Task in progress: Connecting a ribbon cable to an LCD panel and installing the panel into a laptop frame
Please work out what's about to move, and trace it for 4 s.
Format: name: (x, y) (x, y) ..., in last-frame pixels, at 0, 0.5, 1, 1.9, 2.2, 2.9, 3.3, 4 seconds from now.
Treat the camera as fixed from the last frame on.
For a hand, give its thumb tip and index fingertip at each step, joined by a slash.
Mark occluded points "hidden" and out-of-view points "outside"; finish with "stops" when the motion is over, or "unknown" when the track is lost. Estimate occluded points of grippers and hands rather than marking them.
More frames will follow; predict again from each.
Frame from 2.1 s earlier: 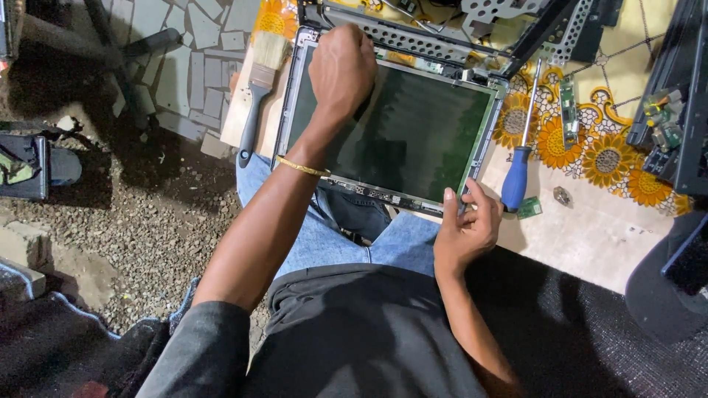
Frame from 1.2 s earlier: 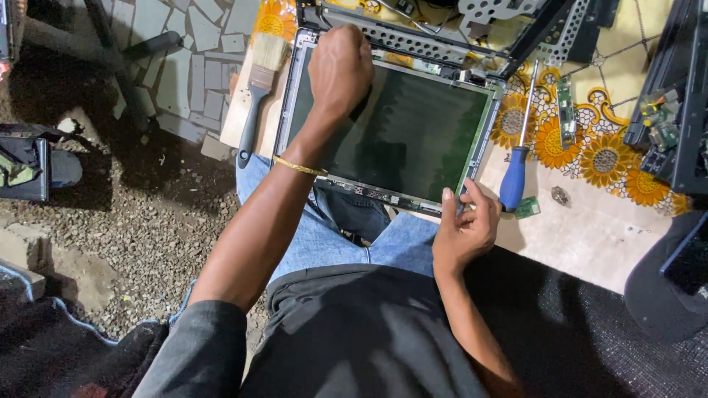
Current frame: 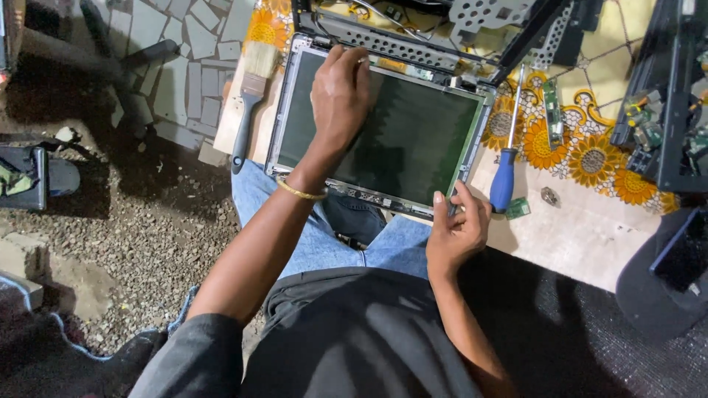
thin cable with white connector: (455, 82) (455, 82) (456, 87) (455, 85) (450, 82) (426, 79) (426, 76) (421, 75)
left hand: (366, 64)/(365, 54) (340, 188)/(349, 177) (313, 199)/(323, 191) (324, 182)/(335, 175) (334, 139)/(342, 130) (415, 107)/(420, 91) (396, 102)/(407, 78) (395, 102)/(404, 80)
right hand: (438, 197)/(456, 184) (433, 132)/(437, 124) (445, 88)/(445, 80) (452, 82)/(449, 78) (453, 78)/(450, 76) (436, 81)/(435, 78) (434, 85)/(433, 78) (429, 92)/(432, 81)

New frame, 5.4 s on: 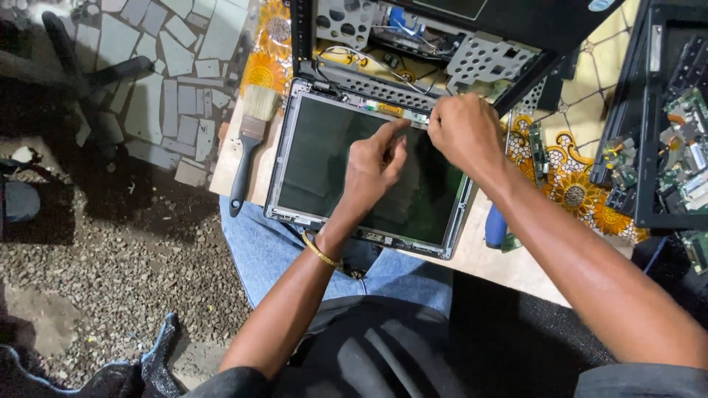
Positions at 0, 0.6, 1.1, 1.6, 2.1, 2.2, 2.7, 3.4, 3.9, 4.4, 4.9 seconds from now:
right hand: (439, 113)/(444, 128) (436, 122)/(436, 123) (438, 122)/(431, 120) (434, 131)/(426, 121) (441, 103)/(446, 126) (434, 114)/(441, 125) (435, 116)/(434, 121) (435, 114)/(432, 125) (433, 119)/(433, 124) (432, 120)/(430, 122) (435, 116)/(430, 116)

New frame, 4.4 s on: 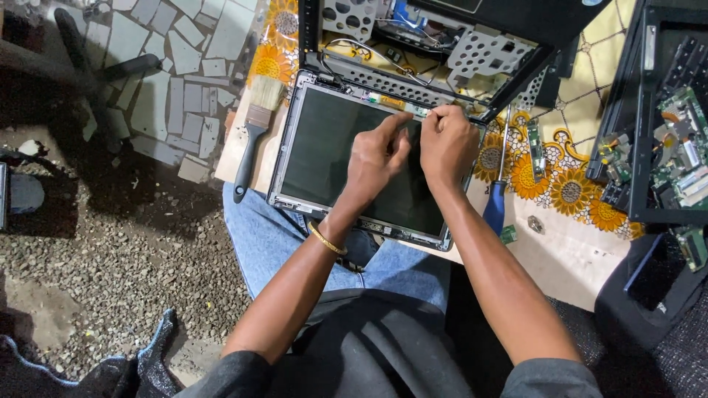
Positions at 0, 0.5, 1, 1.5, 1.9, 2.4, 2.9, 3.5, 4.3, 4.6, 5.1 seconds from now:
left hand: (402, 140)/(411, 117) (401, 138)/(409, 116) (404, 136)/(412, 113) (404, 140)/(411, 116) (405, 140)/(411, 118) (404, 138)/(411, 116) (405, 139)/(413, 115) (436, 105)/(439, 99) (414, 105)/(420, 99) stops
right hand: (435, 117)/(434, 118) (439, 113)/(434, 113) (447, 113)/(437, 110) (444, 116)/(433, 113) (436, 119)/(435, 116) (441, 120)/(441, 120) (442, 124)/(443, 119) (444, 110)/(446, 108) (442, 110)/(437, 107) stops

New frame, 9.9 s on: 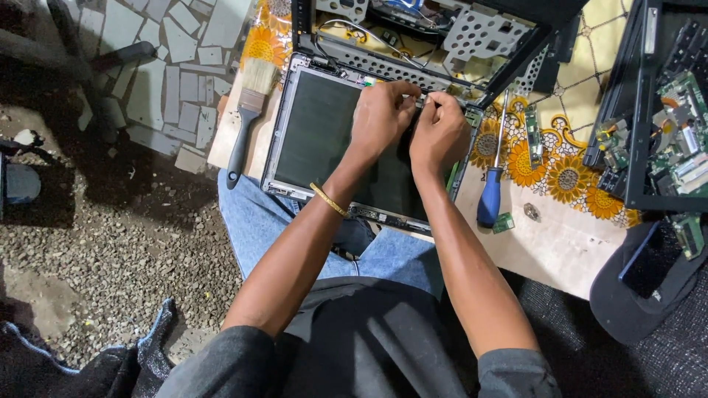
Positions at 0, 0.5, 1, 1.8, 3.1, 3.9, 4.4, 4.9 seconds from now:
left hand: (408, 103)/(420, 96) (408, 103)/(420, 95) (408, 102)/(420, 92) (408, 106)/(420, 95) (406, 103)/(418, 94) (412, 105)/(425, 92) (420, 115)/(425, 106) (420, 116)/(424, 112)
right hand: (434, 102)/(432, 100) (435, 102)/(430, 100) (433, 106)/(429, 97) (434, 104)/(433, 103) (431, 103)/(426, 104) (440, 96)/(439, 96) (432, 112)/(432, 109) (430, 116)/(427, 114)

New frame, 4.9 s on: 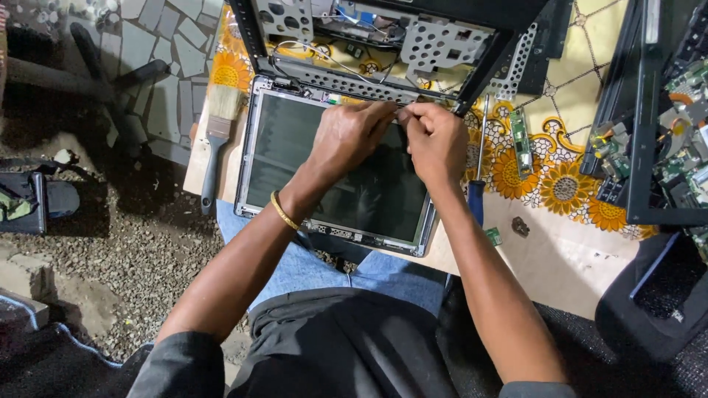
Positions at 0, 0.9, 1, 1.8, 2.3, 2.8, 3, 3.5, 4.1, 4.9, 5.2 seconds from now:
left hand: (388, 119)/(393, 113) (377, 121)/(385, 107) (376, 121)/(386, 106) (374, 117)/(385, 104) (374, 119)/(384, 106) (374, 120)/(384, 105) (375, 120)/(383, 104) (373, 119)/(381, 105) stops
right hand: (405, 116)/(404, 113) (416, 106)/(408, 106) (416, 106)/(409, 107) (413, 106)/(407, 107) (414, 113)/(405, 110) (416, 112)/(406, 109) (415, 112)/(408, 109) (412, 113)/(409, 108) stops

